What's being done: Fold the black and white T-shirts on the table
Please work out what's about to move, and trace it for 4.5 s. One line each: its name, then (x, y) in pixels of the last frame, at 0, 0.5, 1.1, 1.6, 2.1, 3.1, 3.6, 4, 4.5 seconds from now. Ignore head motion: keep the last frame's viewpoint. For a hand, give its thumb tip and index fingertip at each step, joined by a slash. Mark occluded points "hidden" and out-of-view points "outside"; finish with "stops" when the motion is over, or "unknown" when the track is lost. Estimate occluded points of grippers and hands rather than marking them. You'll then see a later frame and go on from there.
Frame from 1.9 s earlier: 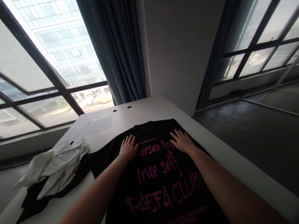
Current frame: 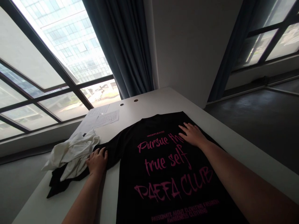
left hand: (105, 151)/(104, 148) (100, 146)/(96, 140) (130, 137)/(128, 132) (124, 136)/(121, 131) (120, 134)/(116, 132) (153, 139)/(148, 132) (146, 129)/(141, 124) (138, 129)/(135, 124) (137, 131)/(131, 127)
right hand: (179, 133)/(180, 126) (179, 133)/(179, 126) (179, 133)/(179, 126) (176, 127)/(176, 120) (177, 125)/(178, 119) (181, 126)/(181, 119) (175, 131)/(175, 125) (183, 141)/(179, 133) (180, 130)/(179, 124)

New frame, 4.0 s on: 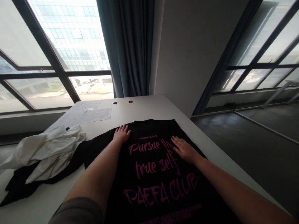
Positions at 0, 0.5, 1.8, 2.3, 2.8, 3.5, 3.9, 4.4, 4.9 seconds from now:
black T-shirt with pink lettering: (155, 175) (155, 174) (157, 180) stops
left hand: (131, 131)/(128, 126) (129, 132)/(123, 127) (132, 151)/(129, 142) (131, 152)/(129, 143) (136, 164)/(135, 153) (138, 173)/(142, 164) (129, 160)/(130, 153) (122, 161)/(120, 153) (118, 173)/(117, 166)
right hand: (173, 148)/(170, 140) (171, 136)/(170, 131) (176, 140)/(173, 136) (165, 149)/(161, 148) (161, 154)/(156, 149) (160, 154)/(155, 148) (161, 158)/(157, 154) (162, 168)/(161, 170) (163, 152)/(162, 150)

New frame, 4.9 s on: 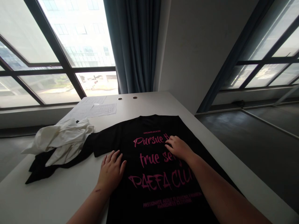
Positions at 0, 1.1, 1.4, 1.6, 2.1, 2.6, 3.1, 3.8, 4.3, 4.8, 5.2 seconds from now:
left hand: (124, 161)/(123, 156) (126, 168)/(125, 173) (126, 168)/(125, 173) (127, 170)/(127, 174) (135, 166)/(136, 167) (133, 168)/(136, 165) (120, 159)/(122, 150) (98, 136)/(98, 136) (122, 128)/(123, 122) (134, 136)/(133, 130) (136, 137)/(133, 130)
right hand: (166, 145)/(165, 143) (177, 155)/(180, 160) (173, 155)/(173, 159) (172, 153)/(170, 155) (172, 154)/(169, 155) (171, 153)/(168, 152) (176, 146)/(173, 144) (177, 146)/(174, 145) (176, 147)/(172, 146) (175, 148)/(171, 146) (174, 147)/(173, 139)

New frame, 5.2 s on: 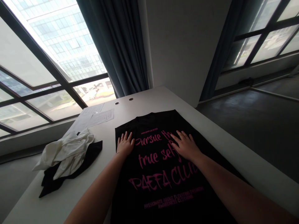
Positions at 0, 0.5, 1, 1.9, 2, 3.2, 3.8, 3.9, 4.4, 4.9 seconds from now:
left hand: (134, 139)/(131, 133) (137, 145)/(136, 136) (131, 149)/(130, 147) (138, 134)/(136, 128) (141, 135)/(139, 129) (128, 173)/(124, 161) (124, 172)/(122, 161) (122, 171)/(120, 160) (119, 147)/(120, 142) (119, 147)/(119, 141)

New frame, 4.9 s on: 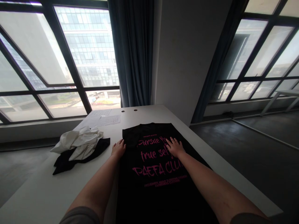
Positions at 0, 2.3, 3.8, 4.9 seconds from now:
black T-shirt with pink lettering: (158, 168) (153, 164) (151, 161) (150, 161)
left hand: (125, 144)/(125, 140) (108, 221)/(111, 221) (132, 132)/(132, 128) (134, 138)/(132, 137)
right hand: (167, 145)/(167, 139) (216, 202)/(211, 193) (164, 132)/(164, 128) (163, 132)/(164, 128)

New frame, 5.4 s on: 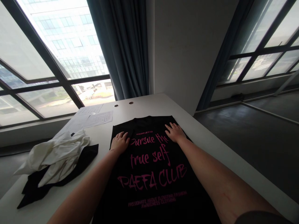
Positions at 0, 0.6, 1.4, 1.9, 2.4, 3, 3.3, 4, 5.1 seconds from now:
black T-shirt with pink lettering: (150, 170) (152, 170) (152, 173) (152, 173) (152, 173) (150, 177) (151, 178) stops
left hand: (129, 139)/(127, 134) (131, 142)/(129, 135) (119, 149)/(121, 148) (122, 153)/(123, 145) (117, 174)/(118, 161) (118, 185)/(115, 171) (118, 186)/(114, 172) (124, 185)/(125, 172) (109, 187)/(111, 177)
right hand: (166, 131)/(166, 125) (164, 123)/(168, 119) (183, 156)/(180, 147) (183, 156)/(179, 148) (183, 156)/(179, 147) (176, 163)/(172, 153) (174, 172)/(170, 163) (174, 176)/(168, 169) (181, 166)/(179, 165)

